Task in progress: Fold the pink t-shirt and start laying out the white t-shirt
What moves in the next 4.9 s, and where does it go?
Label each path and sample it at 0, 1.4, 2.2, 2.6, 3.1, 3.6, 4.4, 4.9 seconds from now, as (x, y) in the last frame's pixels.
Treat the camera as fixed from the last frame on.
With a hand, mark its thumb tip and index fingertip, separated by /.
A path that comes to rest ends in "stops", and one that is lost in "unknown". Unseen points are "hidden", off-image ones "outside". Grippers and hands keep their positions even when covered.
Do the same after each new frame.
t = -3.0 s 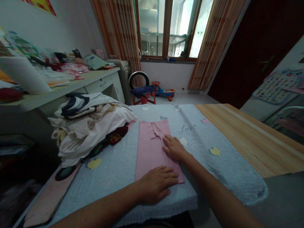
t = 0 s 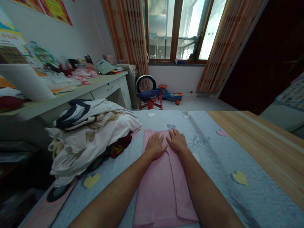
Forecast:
left hand: (166, 145)/(163, 136) (162, 144)/(163, 135) (162, 144)/(164, 136) (164, 143)/(164, 137) (164, 147)/(165, 137) (165, 146)/(165, 137) (164, 146)/(165, 137) (168, 162)/(173, 154)
right hand: (167, 137)/(170, 131) (167, 138)/(167, 138) (167, 148)/(166, 141) (164, 151)/(166, 141) (169, 150)/(169, 141) (168, 150)/(169, 142) (173, 158)/(170, 149) (172, 158)/(170, 149)

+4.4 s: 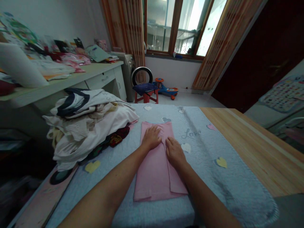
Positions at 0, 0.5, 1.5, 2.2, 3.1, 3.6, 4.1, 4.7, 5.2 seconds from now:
left hand: (160, 137)/(161, 130) (163, 150)/(168, 144) (162, 152)/(166, 147) (169, 167)/(171, 154) (168, 168)/(170, 164) (173, 185)/(174, 163) (173, 187)/(177, 175) (173, 184)/(174, 184) (175, 190)/(176, 185)
right hand: (168, 147)/(165, 140) (167, 147)/(165, 140) (170, 167)/(167, 155) (170, 179)/(169, 160) (177, 189)/(169, 180) (179, 180)/(173, 165) (185, 190)/(177, 178) (190, 190)/(185, 189) (184, 187)/(181, 184)

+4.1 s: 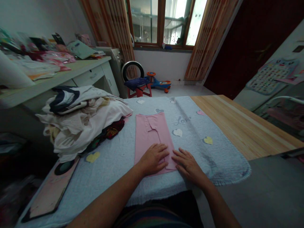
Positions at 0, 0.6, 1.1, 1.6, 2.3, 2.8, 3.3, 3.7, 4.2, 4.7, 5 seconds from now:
left hand: (167, 165)/(170, 154) (167, 162)/(168, 162) (169, 166)/(169, 163) (169, 166)/(172, 166) (169, 164)/(171, 165) (169, 168)/(171, 170) (167, 167)/(168, 169) (167, 168)/(165, 171) (154, 150)/(156, 148) (148, 154)/(150, 145) (148, 154)/(150, 145)
right hand: (177, 166)/(171, 158) (181, 164)/(177, 164) (176, 163)/(174, 162) (178, 164)/(178, 165) (183, 166)/(175, 167) (185, 159)/(177, 158) (176, 163)/(169, 154) (170, 146)/(165, 143) (167, 154)/(161, 147) (167, 157)/(167, 161) (158, 132)/(157, 132)

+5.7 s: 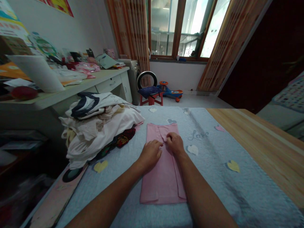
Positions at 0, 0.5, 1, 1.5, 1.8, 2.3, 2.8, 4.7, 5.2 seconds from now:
left hand: (161, 151)/(164, 147) (165, 142)/(167, 141) (164, 140)/(166, 141) (163, 143)/(163, 139) (161, 143)/(161, 141) (160, 142)/(162, 141) (157, 138)/(160, 135) (153, 135)/(155, 126) (154, 135)/(156, 126)

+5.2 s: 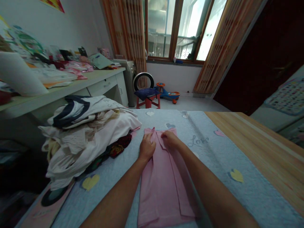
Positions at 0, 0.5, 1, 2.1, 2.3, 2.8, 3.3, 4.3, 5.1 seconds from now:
left hand: (152, 142)/(154, 132) (155, 142)/(157, 132) (153, 141)/(157, 133) (160, 145)/(159, 138) (158, 144)/(158, 138) (159, 146)/(157, 138) (152, 142)/(154, 136) (152, 143)/(151, 136) (154, 138)/(152, 131)
right hand: (164, 138)/(161, 139) (159, 138)/(158, 134) (164, 135)/(160, 133) (163, 137)/(161, 133) (164, 137)/(162, 134) (161, 138)/(158, 133) (160, 138)/(158, 132) (156, 141)/(158, 133) (156, 141)/(159, 133)

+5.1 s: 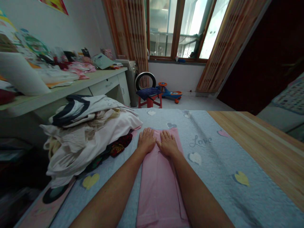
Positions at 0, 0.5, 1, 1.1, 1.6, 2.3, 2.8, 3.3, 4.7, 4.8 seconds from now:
left hand: (155, 137)/(153, 130) (153, 138)/(155, 136) (155, 142)/(155, 135) (155, 143)/(155, 135) (157, 143)/(157, 135) (157, 143)/(159, 135) (158, 136)/(158, 132) (158, 138)/(155, 130) (163, 145)/(161, 136) (164, 145)/(161, 136)
right hand: (157, 141)/(161, 132) (157, 141)/(161, 132) (158, 141)/(161, 132) (158, 141)/(161, 132) (162, 139)/(160, 133) (161, 140)/(160, 133) (160, 139)/(160, 132) (160, 139)/(162, 132) (164, 137)/(165, 130) (166, 136)/(166, 129)

